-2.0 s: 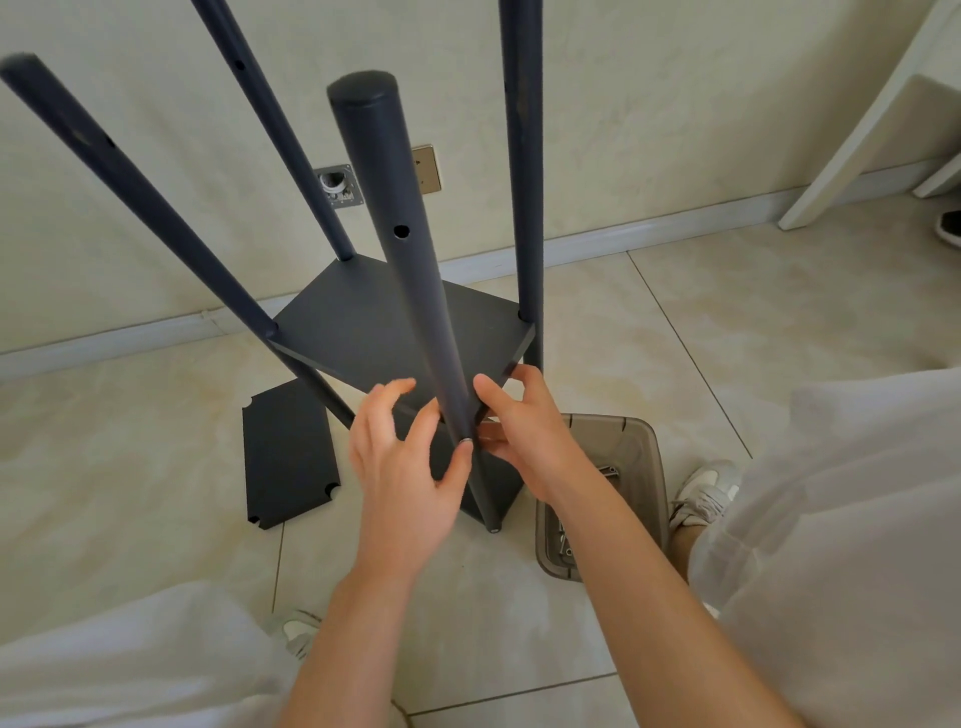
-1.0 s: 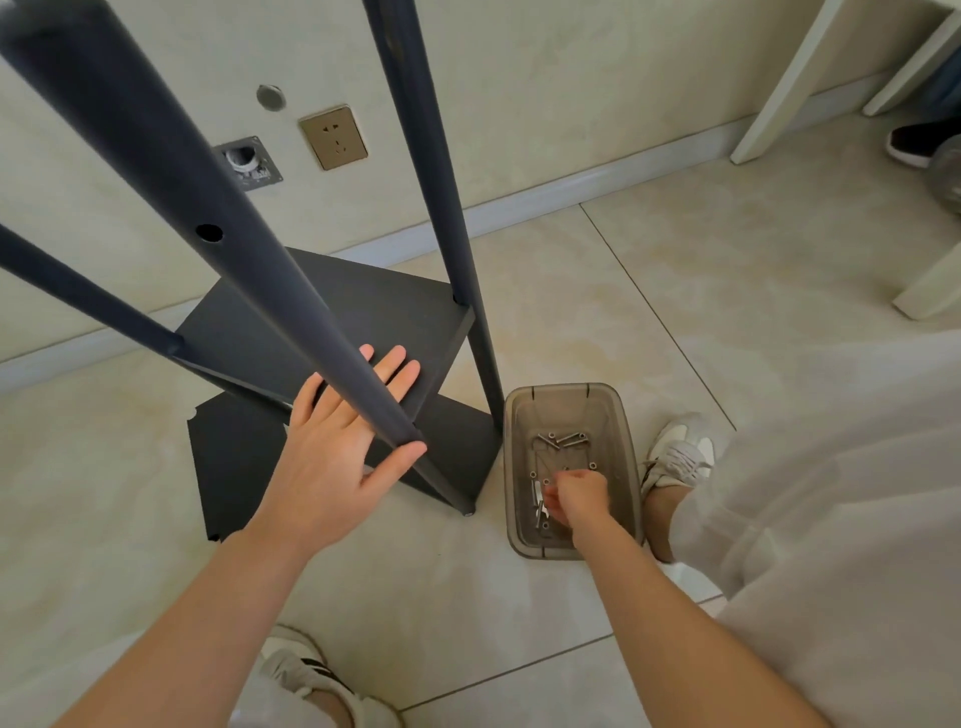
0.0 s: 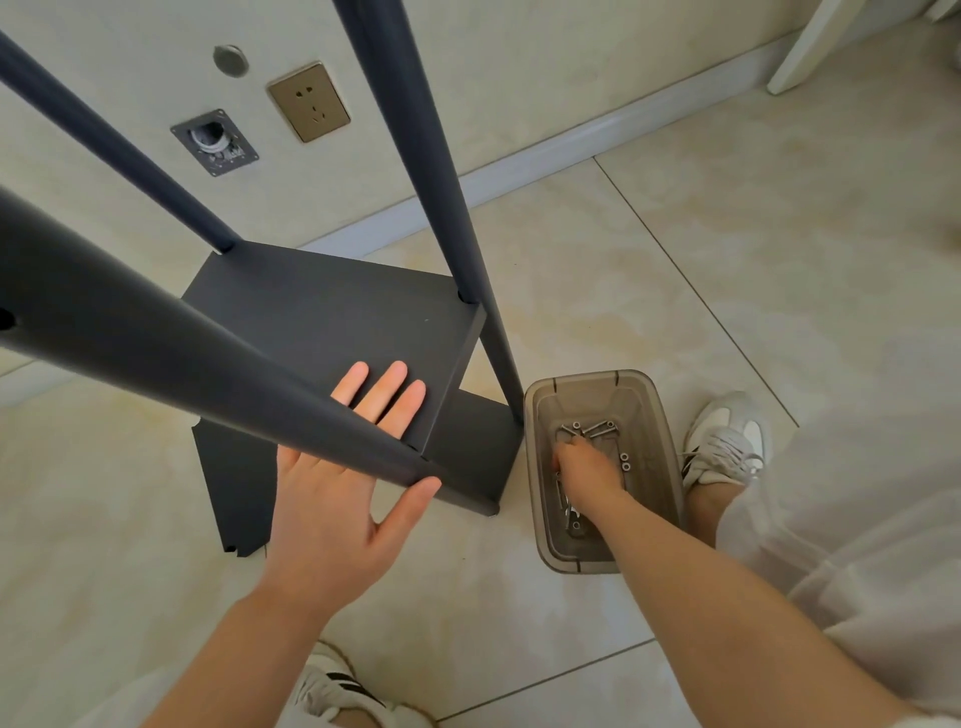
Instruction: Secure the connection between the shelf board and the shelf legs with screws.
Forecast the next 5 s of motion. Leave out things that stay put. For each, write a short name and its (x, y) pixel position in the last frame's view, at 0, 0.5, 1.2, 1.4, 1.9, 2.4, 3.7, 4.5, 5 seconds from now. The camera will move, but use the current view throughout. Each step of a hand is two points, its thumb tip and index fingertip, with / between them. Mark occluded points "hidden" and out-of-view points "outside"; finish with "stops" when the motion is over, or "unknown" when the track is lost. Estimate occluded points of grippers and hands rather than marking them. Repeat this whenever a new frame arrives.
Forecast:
black four-legged shelf rack: (330, 330) (333, 333) (298, 348) (300, 342) (226, 322) (70, 377) (212, 549) (253, 549) (242, 542)
left hand: (431, 462)/(413, 376) (435, 458)/(415, 374) (443, 445)/(421, 359) (443, 449)/(415, 356) (360, 394)/(341, 311) (78, 356)/(78, 294) (183, 564)/(186, 532) (263, 564)/(224, 626) (256, 575)/(224, 468)
right hand: (570, 473)/(559, 459) (581, 393)/(587, 366) (522, 385)/(510, 398) (478, 420)/(463, 445) (429, 390)/(420, 406) (269, 337)/(275, 369) (276, 437)/(304, 434) (311, 467)/(337, 451) (298, 483)/(321, 476)

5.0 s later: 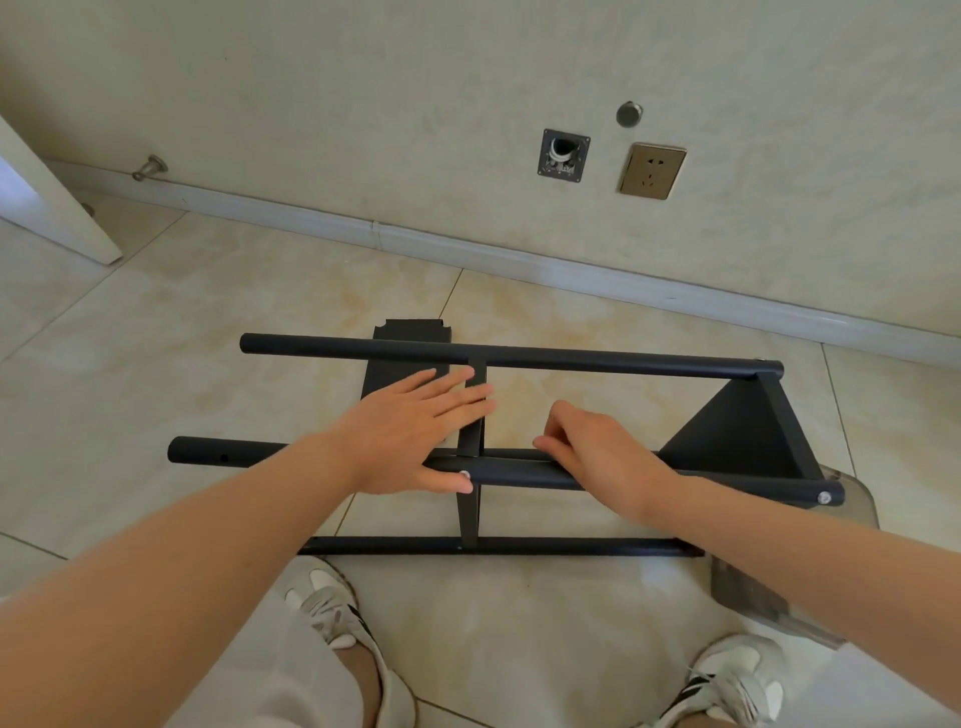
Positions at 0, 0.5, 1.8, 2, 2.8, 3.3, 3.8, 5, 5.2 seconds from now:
small silver nut: hidden (500, 349) (487, 370) (501, 386) hidden hidden hidden hidden hidden
left hand: (479, 479)/(498, 387) (480, 474)/(492, 410) (471, 512)/(473, 453) (471, 516)/(476, 457) (468, 511)/(484, 423) (466, 512)/(484, 425) (467, 510)/(486, 427) (468, 508)/(487, 433) (468, 509)/(487, 435)
right hand: (532, 435)/(550, 443) (490, 356)/(498, 346) (472, 373)/(493, 364) (488, 394)/(501, 387) (468, 487)/(463, 488) (459, 474)/(455, 486) (460, 479)/(452, 489) (458, 482)/(450, 487) (455, 486)/(445, 493)

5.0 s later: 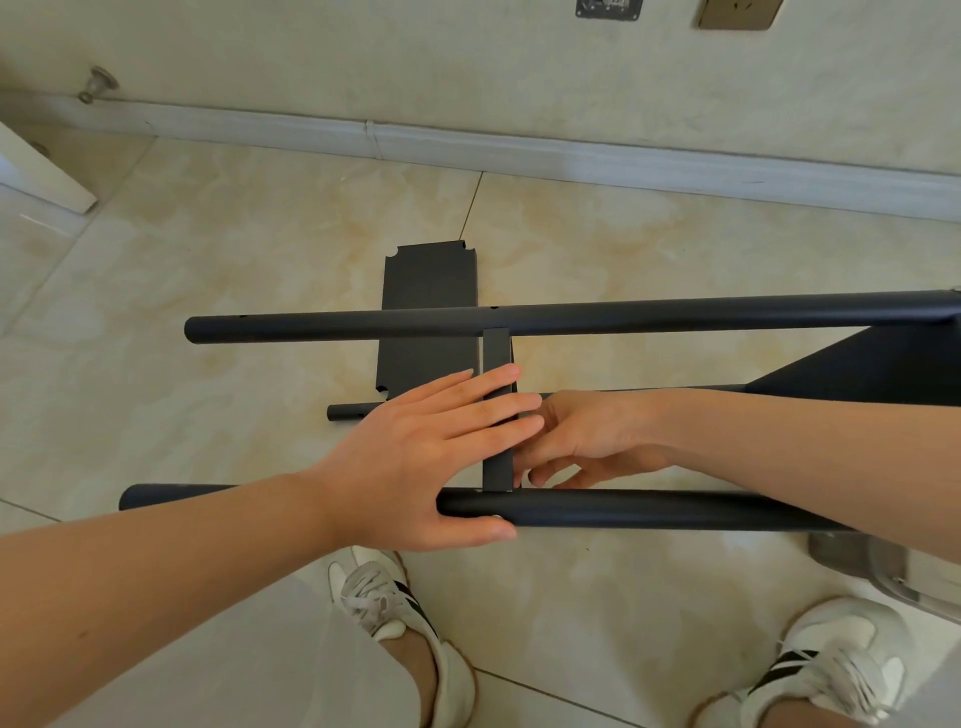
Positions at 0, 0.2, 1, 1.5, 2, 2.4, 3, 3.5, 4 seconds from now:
left hand: (520, 515)/(536, 408) (520, 517)/(536, 411) (521, 512)/(539, 407) (518, 512)/(539, 407) (520, 513)/(535, 404) (519, 516)/(528, 389) stops

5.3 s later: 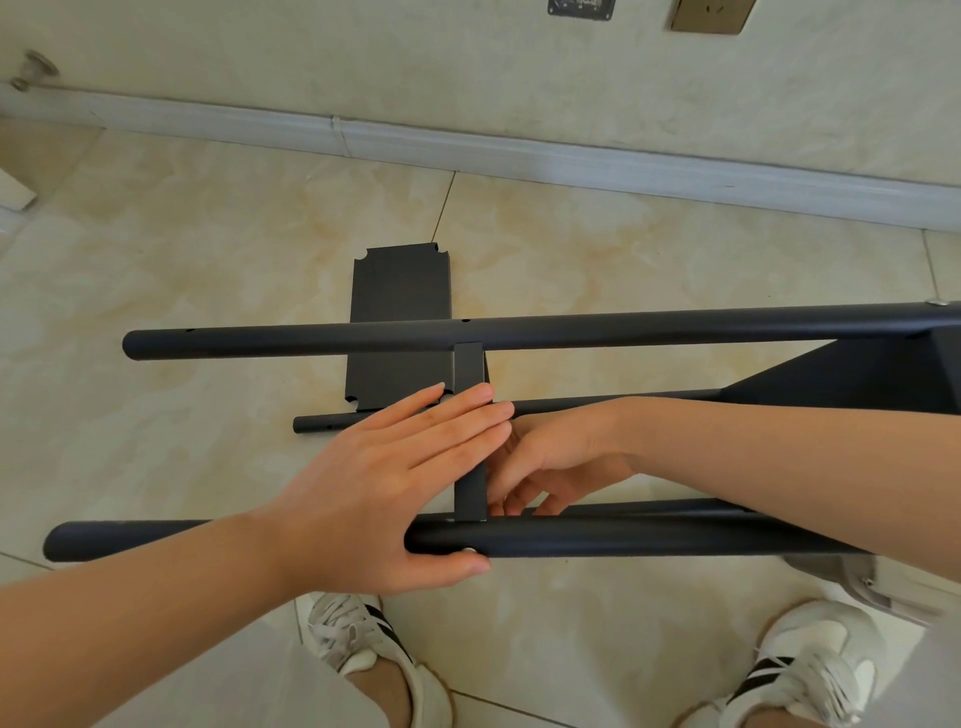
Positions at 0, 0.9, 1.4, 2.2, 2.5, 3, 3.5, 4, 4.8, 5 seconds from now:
black four-legged shelf rack: (471, 455) (472, 452) (475, 457) (478, 488) (475, 483) (484, 449) (454, 322) (557, 189) (798, 171) (807, 157)
left hand: (493, 548)/(504, 414) (493, 539)/(501, 408) (495, 538)/(505, 406) (378, 526)/(419, 565) (351, 489)/(346, 496) (315, 420)/(319, 437) (274, 131)/(255, 144) outside outside outside
right hand: (476, 501)/(460, 511) (476, 503)/(459, 508) (503, 498)/(497, 516) (569, 535)/(519, 528) (570, 522)/(518, 522) (601, 477)/(525, 457) (595, 349)/(540, 315) (902, 66)/(871, 20) outside outside

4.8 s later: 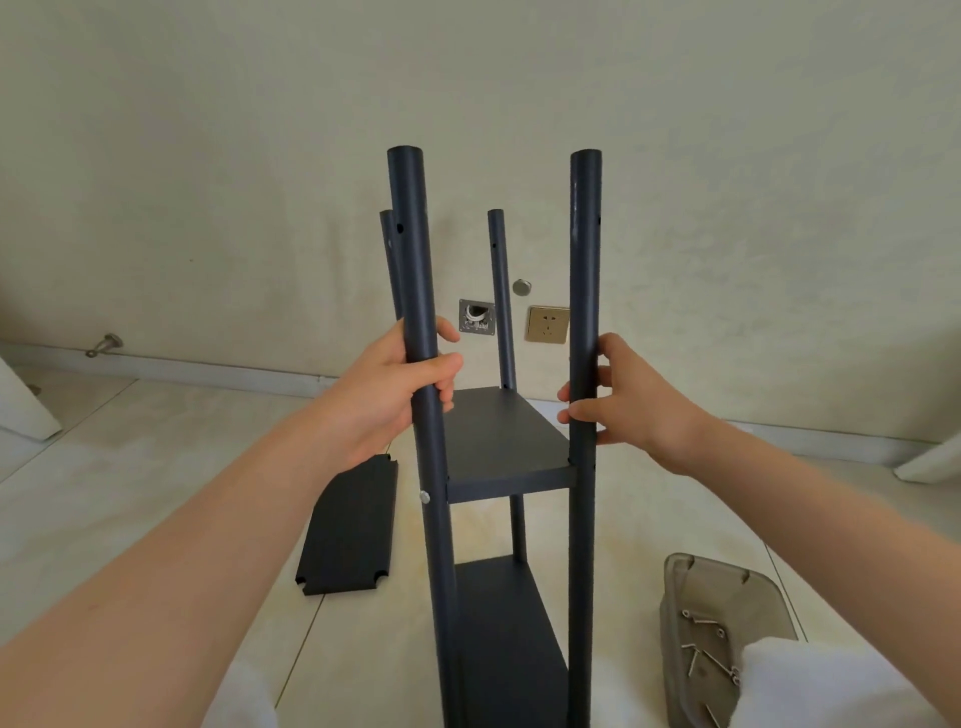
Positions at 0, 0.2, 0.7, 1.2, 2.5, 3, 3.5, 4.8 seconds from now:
black four-legged shelf rack: (488, 440) (493, 435) (483, 434) (476, 445) (481, 448) (502, 455) (512, 460) (504, 462)
left hand: (460, 365)/(461, 344) (455, 373)/(460, 347) (430, 404)/(425, 385) (407, 424)/(381, 449) (514, 545)/(526, 537) (548, 551)/(556, 549) (563, 559)/(558, 538) (558, 556)/(558, 543)
right hand: (560, 411)/(570, 356) (560, 423)/(566, 362) (541, 452)/(540, 405) (534, 476)/(531, 449) (527, 464)/(532, 459) (573, 467)/(567, 459) (584, 469)/(580, 458) (573, 715)/(592, 702)

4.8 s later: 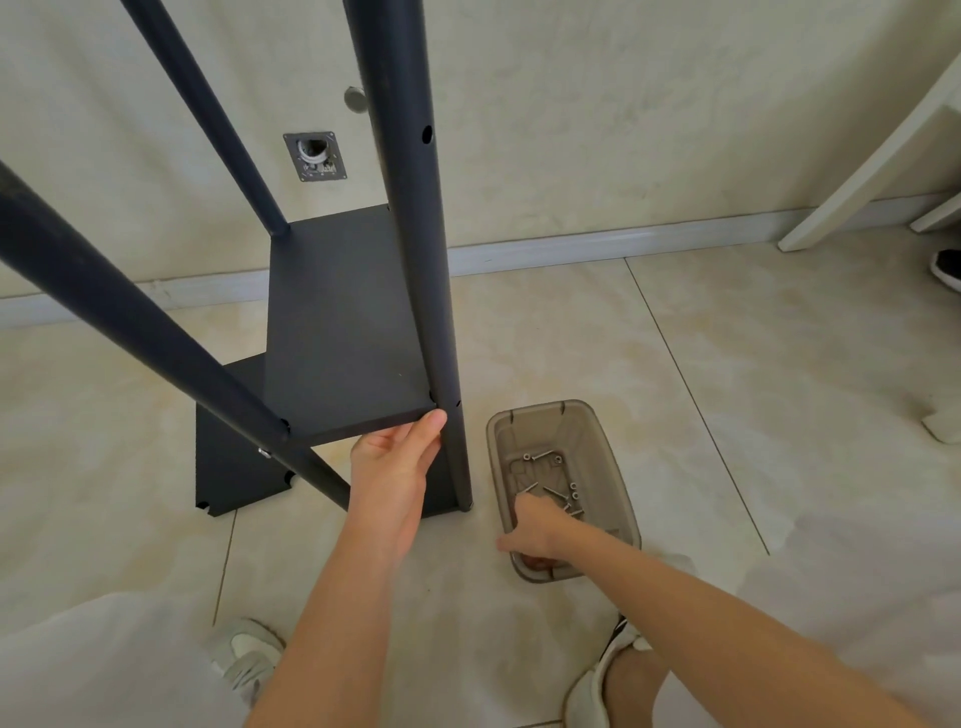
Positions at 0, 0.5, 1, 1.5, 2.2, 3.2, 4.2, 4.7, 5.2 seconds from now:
silver screw: hidden hidden hidden hidden (495, 441) (471, 418) (468, 421) (466, 420) (458, 417)
left hand: (437, 413)/(434, 400) (432, 416)/(431, 406) (429, 421)/(433, 421) (429, 421)/(433, 416) (439, 422)/(440, 419) (430, 409)/(442, 419) (429, 410)/(444, 425) (429, 409)/(448, 434) (430, 413)/(446, 426)
right hand: (496, 541)/(515, 524) (541, 503)/(545, 511) (545, 504)/(541, 488) (557, 510)/(549, 497) (500, 444)/(504, 457) (474, 428)/(485, 452) (466, 435)/(479, 456) (467, 435)/(482, 460) (456, 421)/(465, 440)

